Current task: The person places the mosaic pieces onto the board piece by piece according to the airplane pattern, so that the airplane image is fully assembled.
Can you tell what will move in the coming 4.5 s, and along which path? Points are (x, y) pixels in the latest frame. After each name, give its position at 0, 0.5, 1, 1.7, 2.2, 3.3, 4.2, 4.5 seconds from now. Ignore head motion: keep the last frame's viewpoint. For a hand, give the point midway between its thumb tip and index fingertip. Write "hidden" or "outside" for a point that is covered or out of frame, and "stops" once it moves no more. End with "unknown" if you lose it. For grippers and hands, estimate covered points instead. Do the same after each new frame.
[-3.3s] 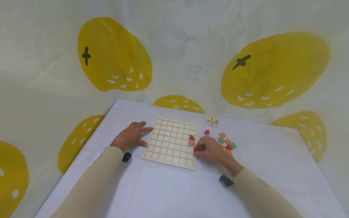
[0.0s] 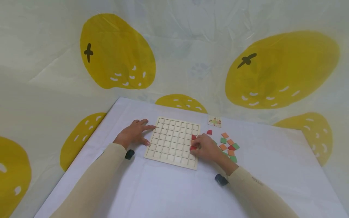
right hand: (193, 150) (194, 150) (209, 147) (232, 145) (236, 153) (236, 152) (234, 153) (232, 153)

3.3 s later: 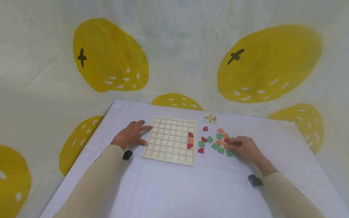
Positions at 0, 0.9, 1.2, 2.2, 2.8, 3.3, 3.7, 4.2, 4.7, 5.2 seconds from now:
orange square tile: (227, 146) (226, 145) (224, 145) (209, 144) (202, 143) (198, 142) (196, 142) (194, 141) (191, 141) (190, 141)
right hand: (231, 147) (230, 147) (227, 147) (214, 145) (206, 145) (202, 145) (200, 144) (197, 144) (195, 143) (194, 143)

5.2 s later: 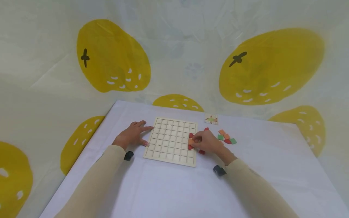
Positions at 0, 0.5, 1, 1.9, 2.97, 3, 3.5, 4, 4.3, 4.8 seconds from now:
right hand: (195, 144) (194, 144) (192, 144) (189, 143) (189, 142) (189, 141) (206, 140) (222, 142) (224, 143) (225, 144)

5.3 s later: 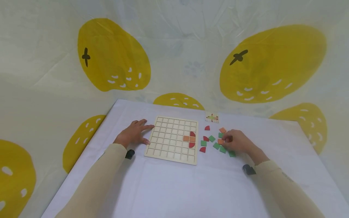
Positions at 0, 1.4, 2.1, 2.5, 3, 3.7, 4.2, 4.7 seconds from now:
orange square tile: (221, 142) (214, 142) (208, 142) (203, 143) (197, 145) (190, 145) (188, 145) (186, 144)
right hand: (225, 144) (218, 143) (211, 145) (208, 145) (201, 148) (194, 148) (191, 148) (190, 147)

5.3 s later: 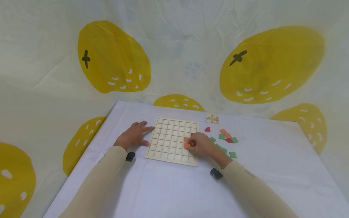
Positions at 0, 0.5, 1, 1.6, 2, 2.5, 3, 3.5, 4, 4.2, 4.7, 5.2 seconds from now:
green square tile: (222, 137) (222, 137) (222, 137) (222, 137) (222, 137) (222, 137) (222, 137) (221, 138) (219, 138) (217, 137) (211, 138) (204, 138)
right hand: (190, 148) (190, 148) (190, 148) (198, 145) (212, 142) (228, 139) (228, 139) (226, 141) (224, 139) (222, 139) (217, 139) (209, 140)

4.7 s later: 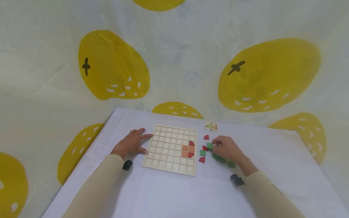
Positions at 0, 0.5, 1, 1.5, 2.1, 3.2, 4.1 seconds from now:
green square tile: (209, 146) (202, 146) (197, 147) (191, 148) (188, 147) (181, 147) (179, 146)
right hand: (215, 147) (207, 148) (201, 150) (196, 149) (193, 149) (187, 149) (184, 148)

